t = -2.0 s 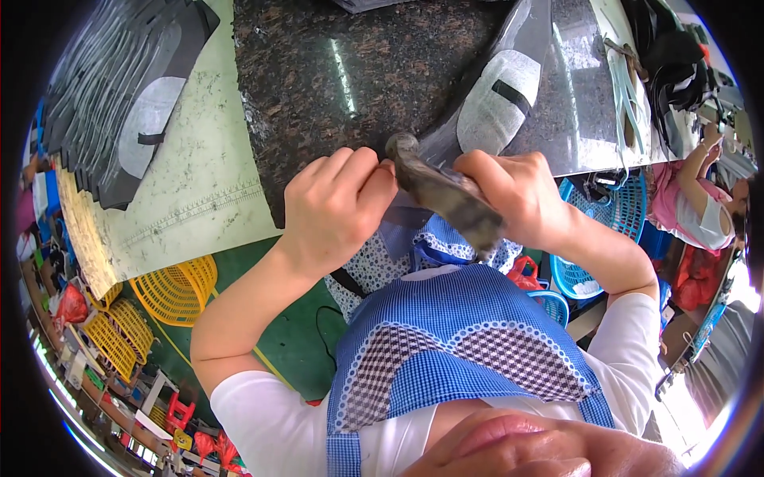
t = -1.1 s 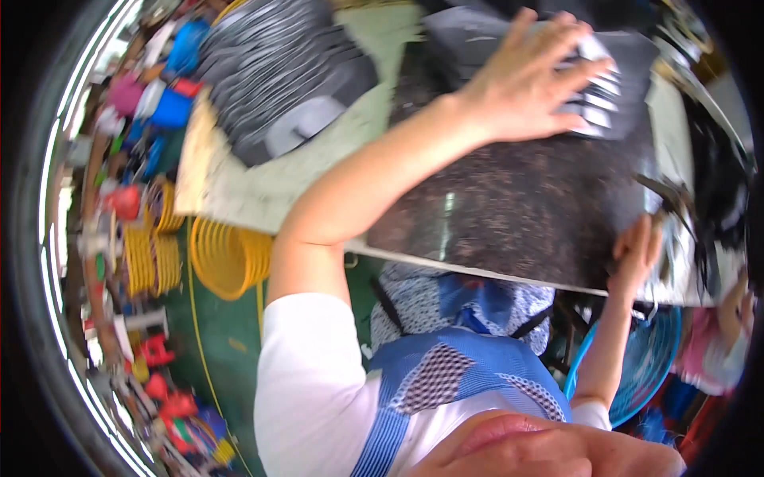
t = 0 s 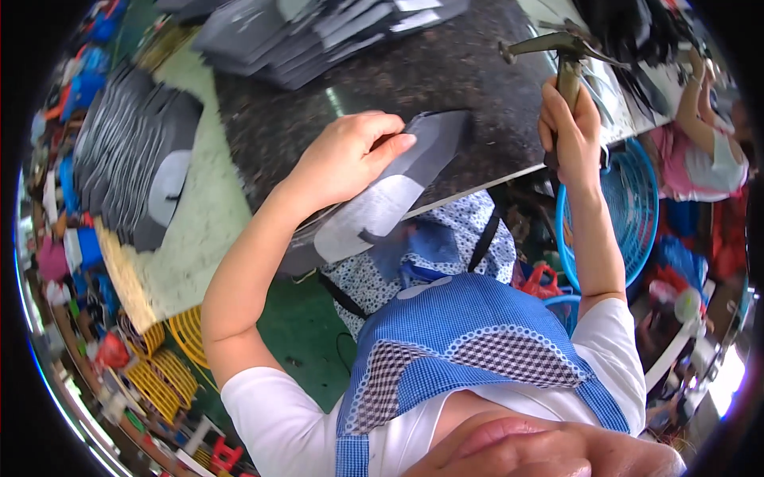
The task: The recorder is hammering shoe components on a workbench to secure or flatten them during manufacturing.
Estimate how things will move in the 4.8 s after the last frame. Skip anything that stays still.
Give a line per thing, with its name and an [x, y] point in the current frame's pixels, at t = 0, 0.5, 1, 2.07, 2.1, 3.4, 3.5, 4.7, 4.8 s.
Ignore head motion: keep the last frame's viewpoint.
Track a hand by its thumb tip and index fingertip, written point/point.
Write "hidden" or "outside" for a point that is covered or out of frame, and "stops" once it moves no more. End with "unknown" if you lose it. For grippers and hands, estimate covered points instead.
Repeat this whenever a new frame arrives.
metal hammer with wooden handle: [568, 66] [484, 91] [498, 106] [493, 103] [489, 91] [477, 121] [451, 132] [445, 161] [427, 180]
gray shoe upper with white patch: [370, 205] [405, 188] [407, 187] [407, 182] [406, 182] [431, 152] [437, 152] [434, 123] [435, 127]
left hand: [409, 144]/[384, 148] [421, 143]/[423, 123] [412, 163]/[416, 141] [395, 167]/[393, 146] [395, 168]/[393, 147] [398, 178]/[394, 166] [401, 172]/[395, 163] [370, 204]/[356, 196] [371, 205]/[357, 200]
right hand: [545, 88]/[543, 94] [494, 130]/[506, 117] [490, 143]/[493, 123] [486, 134]/[490, 116] [485, 128]/[489, 112] [468, 136]/[475, 120] [467, 145]/[468, 130] [432, 187]/[423, 162] [430, 195]/[432, 176]

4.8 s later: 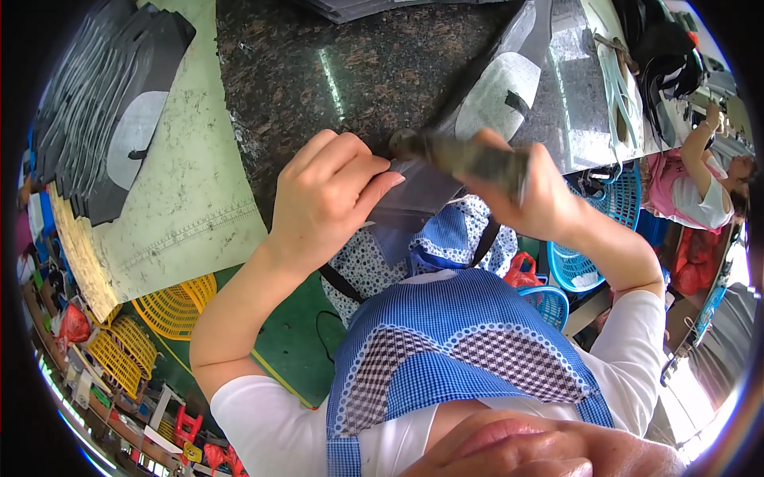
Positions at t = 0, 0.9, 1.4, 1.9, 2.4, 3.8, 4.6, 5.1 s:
metal hammer with wooden handle: [466, 161] [619, 87] [613, 66] [614, 71] [589, 111] [526, 90] [506, 112] [485, 169]
gray shoe upper with white patch: [492, 105] hidden outside stops
gray shoe upper with white patch: [135, 134] [135, 134] [135, 134] [279, 227] [425, 170] [429, 182] [446, 157] [427, 184]
right hand: [466, 179]/[473, 158] [603, 88]/[592, 100] [596, 78]/[587, 82] [593, 81]/[588, 83] [574, 140]/[574, 131] [515, 141]/[522, 115] [507, 137]/[514, 118] [500, 155]/[500, 133]

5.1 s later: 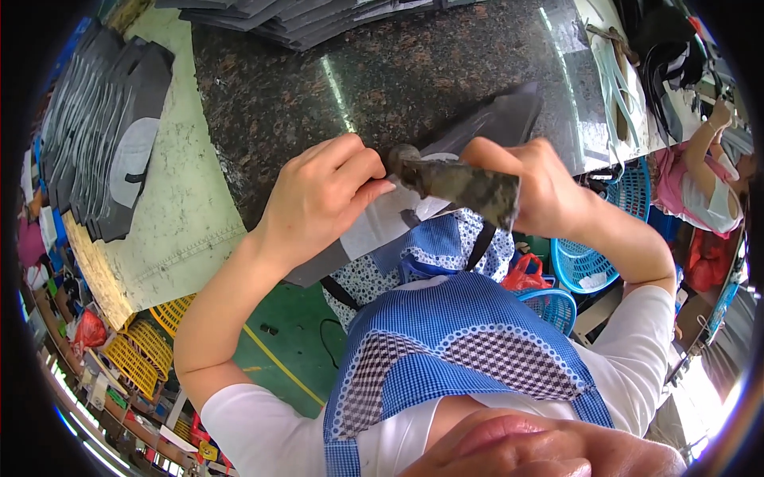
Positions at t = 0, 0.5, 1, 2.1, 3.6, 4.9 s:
metal hammer with wooden handle: [460, 185] [518, 98] [504, 59] [474, 111] [615, 78] [608, 63]
gray shoe upper with white patch: [400, 205] [437, 166] [451, 145] [463, 137] [490, 86] outside
gray shoe upper with white patch: [134, 155] [134, 155] [134, 155] [134, 155] [134, 155] [343, 272]
left hand: [383, 185]/[373, 171] [396, 170]/[397, 153] [397, 163]/[401, 144] [375, 196]/[370, 176] [450, 150]/[477, 56] [326, 290]/[310, 154]
right hand: [476, 169]/[473, 147] [490, 129]/[497, 111] [493, 118]/[500, 102] [463, 169]/[477, 151] [594, 86]/[586, 101] [585, 81]/[582, 87]

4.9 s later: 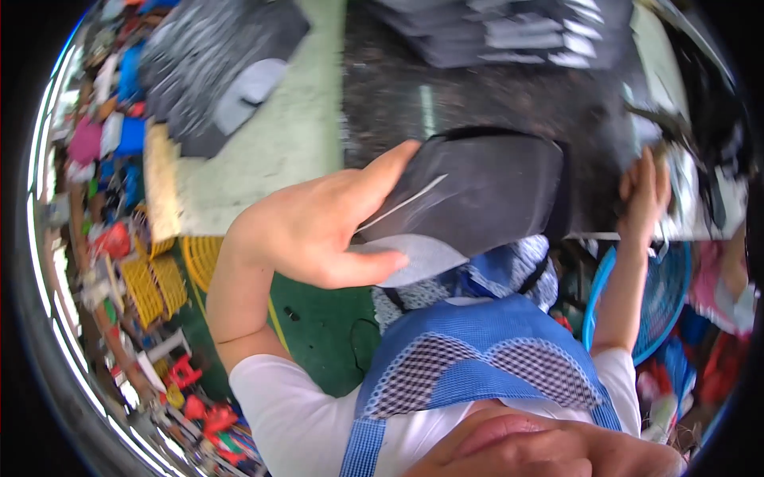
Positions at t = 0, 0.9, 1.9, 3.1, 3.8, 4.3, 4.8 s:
metal hammer with wooden handle: [666, 137] [575, 138] [587, 152] [546, 204] [578, 114] [550, 164] [527, 197]
gray shoe upper with white patch: [442, 227] [505, 203] [486, 208] [501, 206] [538, 176] [544, 175] [544, 158]
left hand: [405, 255]/[430, 145] [519, 164]/[529, 155] [483, 199]/[492, 180] [466, 203]/[470, 192] [499, 178]/[497, 168] [478, 191]/[475, 182] [453, 209]/[452, 192]
right hand: [646, 152]/[643, 157] [584, 173]/[597, 164] [565, 199]/[572, 175] [547, 193]/[558, 185] [563, 170]/[580, 159] [550, 200]/[559, 184] [522, 215]/[527, 199]

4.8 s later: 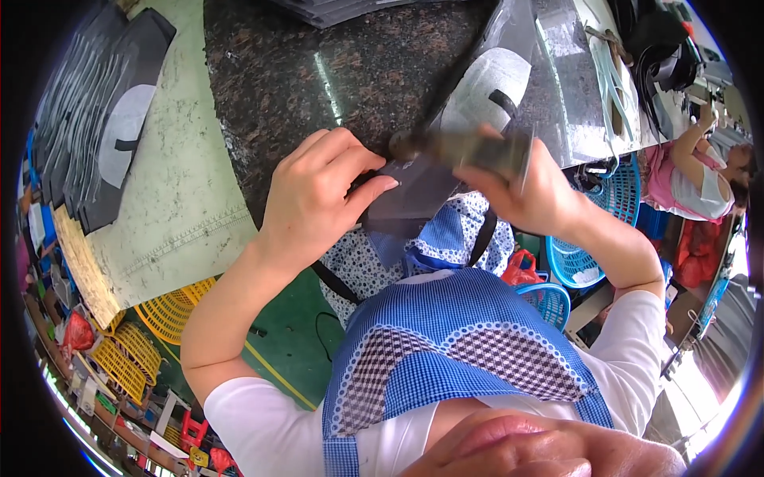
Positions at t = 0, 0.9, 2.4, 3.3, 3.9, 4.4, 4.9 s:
metal hammer with wooden handle: [468, 150] [609, 70] [599, 58] [517, 106] [508, 140] [512, 89] [518, 75]
gray shoe upper with white patch: [480, 101] [506, 99] outside stops
gray shoe upper with white patch: [127, 129] [127, 129] [385, 217] [415, 177] [410, 184] [426, 154] [429, 159]
left hand: [383, 184]/[376, 166] [483, 147]/[520, 89] [444, 173]/[436, 136] [433, 120]/[439, 101] [418, 149]/[421, 127] [434, 117]/[423, 106] [408, 138]/[407, 130]
right hand: [467, 172]/[470, 153] [590, 73]/[582, 91] [580, 72]/[577, 81] [523, 125]/[531, 104] [510, 152]/[515, 127] [522, 114]/[531, 98] [496, 119]/[514, 107]

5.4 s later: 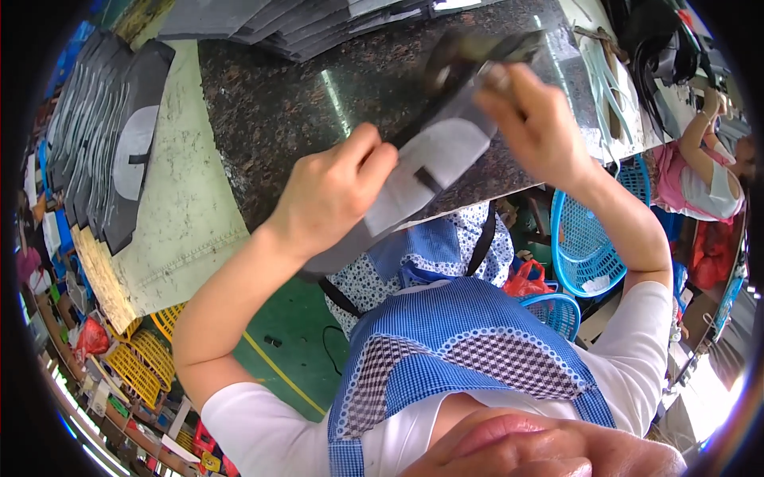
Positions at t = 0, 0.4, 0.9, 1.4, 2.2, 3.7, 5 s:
metal hammer with wooden handle: [483, 60] [500, 83] [494, 64] [476, 103] [452, 183] [596, 60] [568, 114]
gray shoe upper with white patch: [424, 169] [438, 157] [462, 140] [463, 132] [472, 114] outside outside
gray shoe upper with white patch: [134, 148] [134, 148] [134, 148] [134, 148] [134, 148] [138, 149] [395, 195]
left hand: [381, 172]/[381, 165] [397, 162]/[400, 148] [401, 173]/[404, 150] [385, 203]/[381, 179] [371, 217]/[357, 211] [148, 141]/[121, 139] [435, 140]/[434, 111]
right hand: [480, 123]/[491, 111] [486, 126]/[497, 105] [485, 126]/[494, 102] [468, 166]/[478, 147] [443, 200]/[441, 175] [579, 77]/[576, 92] [553, 150]/[555, 140]

